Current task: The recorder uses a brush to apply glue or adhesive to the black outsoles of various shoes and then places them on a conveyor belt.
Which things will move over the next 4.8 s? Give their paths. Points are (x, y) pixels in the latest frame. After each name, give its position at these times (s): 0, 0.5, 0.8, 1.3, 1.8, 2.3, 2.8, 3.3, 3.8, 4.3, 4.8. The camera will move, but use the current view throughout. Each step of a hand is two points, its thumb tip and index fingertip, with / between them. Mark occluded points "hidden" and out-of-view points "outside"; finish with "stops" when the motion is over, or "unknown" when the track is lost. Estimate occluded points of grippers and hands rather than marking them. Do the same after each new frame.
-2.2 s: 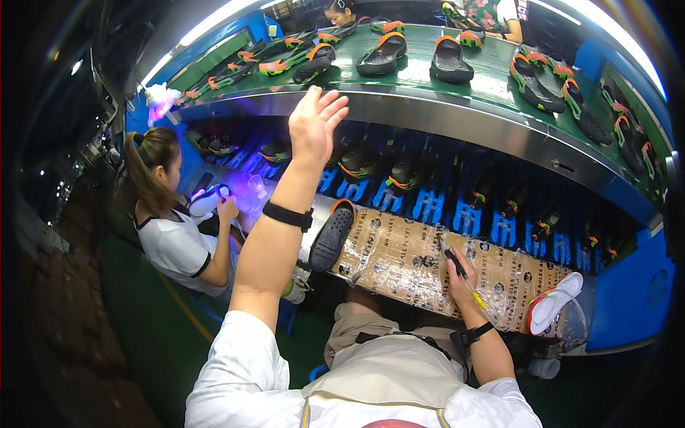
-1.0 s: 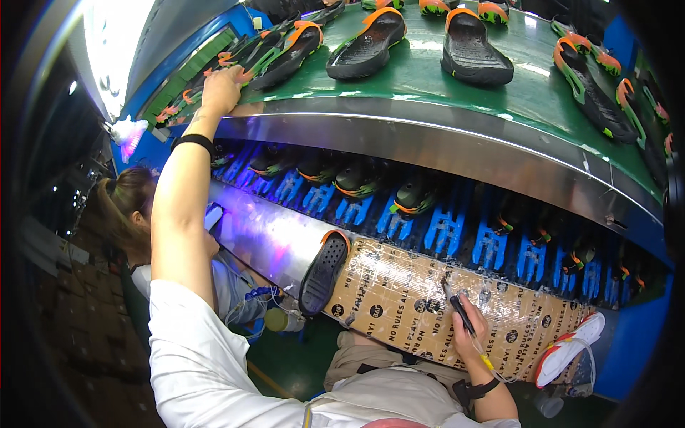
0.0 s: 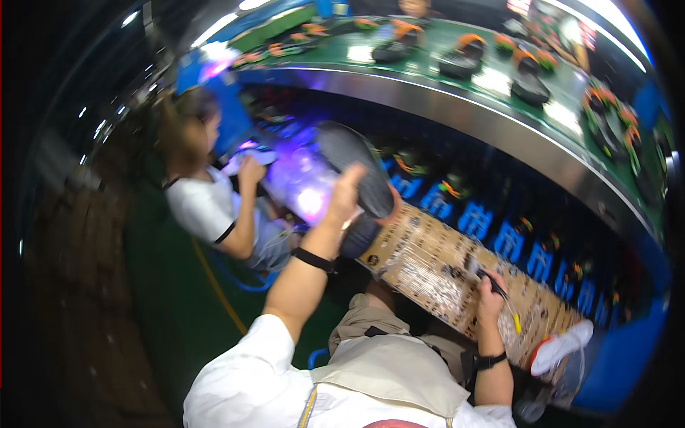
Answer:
black glue brush with yellow connector: (492, 284) (468, 280) (450, 272) (435, 273) (448, 262) (424, 288) (404, 311) (418, 300) (433, 288) (430, 291) (475, 277)
black outsole with orange and green trim: (358, 171) (411, 275) (412, 282) (413, 283) (414, 280) (400, 271) (381, 243) (374, 219) (428, 231) (440, 244) (383, 246)
left hand: (356, 170)/(367, 167) (385, 247)/(418, 248) (386, 256)/(427, 261) (388, 257)/(424, 256) (385, 252)/(423, 250) (374, 242)/(410, 244) (351, 220)/(405, 225) (330, 196)/(401, 198) (407, 183)/(444, 196) (455, 206)/(447, 234) (332, 216)/(377, 215)
right hand: (483, 279)/(483, 273) (455, 276)/(453, 269) (434, 269)/(430, 262) (422, 268)/(422, 260) (427, 263)/(427, 248) (410, 297)/(404, 280) (393, 312)/(385, 298) (404, 302)/(395, 285) (420, 291)/(412, 272) (421, 299)/(404, 282) (464, 278)/(463, 267)

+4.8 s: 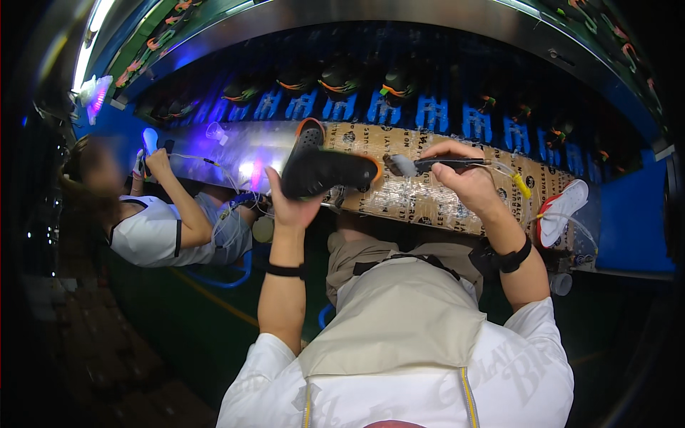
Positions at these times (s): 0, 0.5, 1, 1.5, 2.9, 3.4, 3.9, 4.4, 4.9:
black glue brush with yellow connector: (444, 164) (414, 175) (390, 211) (372, 176) (384, 199) (396, 227) (410, 233) (410, 224) (434, 131)
black outsole with orange and green trim: (330, 172) (364, 201) (364, 178) (364, 183) (326, 160) (302, 140) (365, 130) (384, 149) (371, 162)
left hand: (263, 167)/(311, 144) (333, 204)/(374, 201) (341, 191)/(374, 177) (336, 188)/(373, 168) (303, 175)/(340, 152) (265, 163)/(330, 132) (310, 125)/(368, 122) (353, 132)/(377, 140) (337, 156)/(387, 159)
right hand: (432, 169)/(425, 158) (397, 178)/(394, 174) (375, 207)/(373, 194) (363, 168)/(358, 150) (373, 205)/(359, 188) (383, 245)/(361, 230) (401, 250)/(376, 240) (399, 227)/(376, 215) (412, 142)/(411, 122)

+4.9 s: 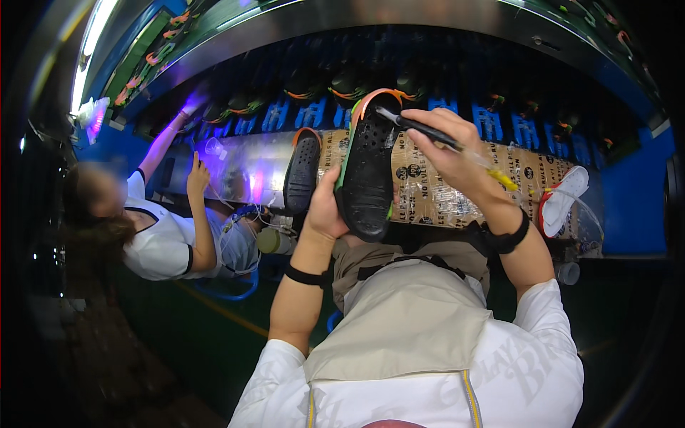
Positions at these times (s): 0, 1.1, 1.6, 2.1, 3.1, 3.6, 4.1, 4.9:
black glue brush with yellow connector: (428, 131) (420, 176) (430, 189) (414, 141) (448, 158) (445, 160) (443, 161) (442, 168)
black outsole with orange and green trim: (369, 166) (356, 167) (352, 168) (374, 183) (351, 186) (278, 42) (225, 3) (225, 3)
left hand: (337, 162)/(385, 161) (339, 184)/(359, 162) (346, 188)/(346, 160) (368, 203)/(367, 175) (326, 196)/(364, 182) (203, 59)/(285, 23) (227, 45)/(225, 45) (186, 34)/(175, 19)
right hand: (407, 144)/(405, 124) (404, 181)/(399, 174) (416, 193)/(411, 188) (400, 138)/(396, 135) (442, 158)/(442, 142) (438, 160)/(439, 144) (437, 161)/(437, 143) (438, 169)/(438, 154)

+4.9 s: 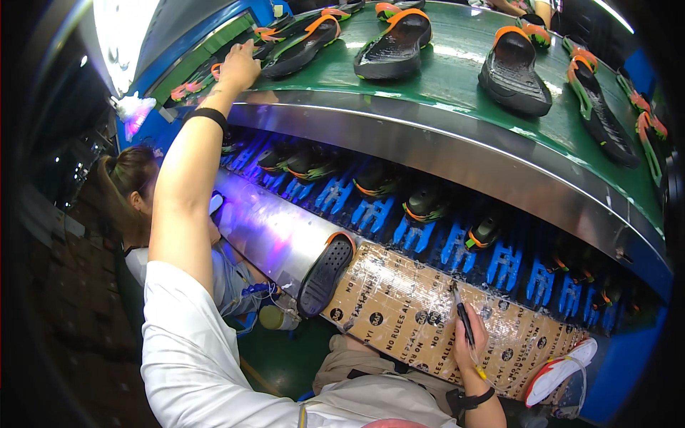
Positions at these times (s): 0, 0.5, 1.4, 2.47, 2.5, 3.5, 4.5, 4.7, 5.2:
black glue brush with yellow connector: (464, 321) (462, 322) (472, 309) (401, 324) (403, 322) (395, 331) (352, 382) (356, 372) (364, 381)
black outsole with orange and green trim: (246, 59) (228, 62) (243, 195) (367, 339) (371, 339) (360, 339) (303, 294) (290, 292) (352, 302)
left hand: (255, 59)/(248, 36) (245, 70)/(242, 54) (205, 241)/(197, 229) (331, 312)/(377, 307) (333, 312)/(378, 307) (325, 310)/(367, 309) (259, 274)/(326, 265) (240, 275)/(319, 267) (298, 262)/(365, 252)
right hand: (460, 321)/(468, 305) (458, 321)/(464, 304) (463, 309)/(465, 299) (382, 321)/(378, 312) (382, 320)/(378, 310) (375, 334)/(369, 317) (347, 372)/(332, 360) (342, 376)/(331, 359) (353, 386)/(336, 372)

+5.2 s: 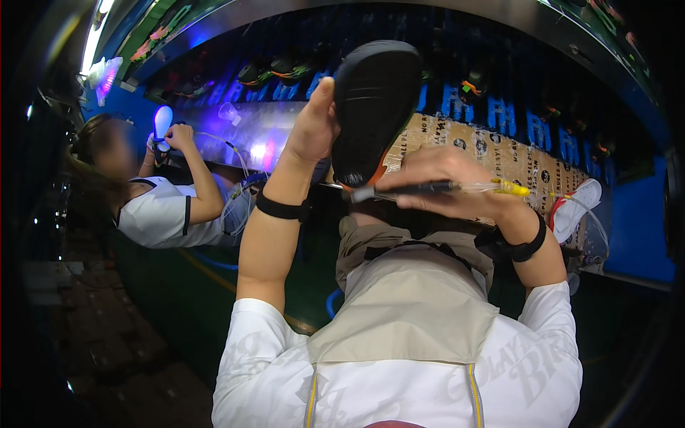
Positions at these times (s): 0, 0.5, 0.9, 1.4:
black glue brush with yellow connector: (412, 189) (415, 195) (459, 146) (424, 141)
black outsole with orange and green trim: (374, 111) (389, 116) (349, 148) (380, 154)
left hand: (317, 74)/(372, 67) (369, 68)/(396, 94) (296, 149)/(347, 140) (356, 167)/(389, 156)
right hand: (401, 205)/(380, 185) (414, 200)/(391, 194) (447, 149)/(439, 140) (409, 142)/(407, 139)

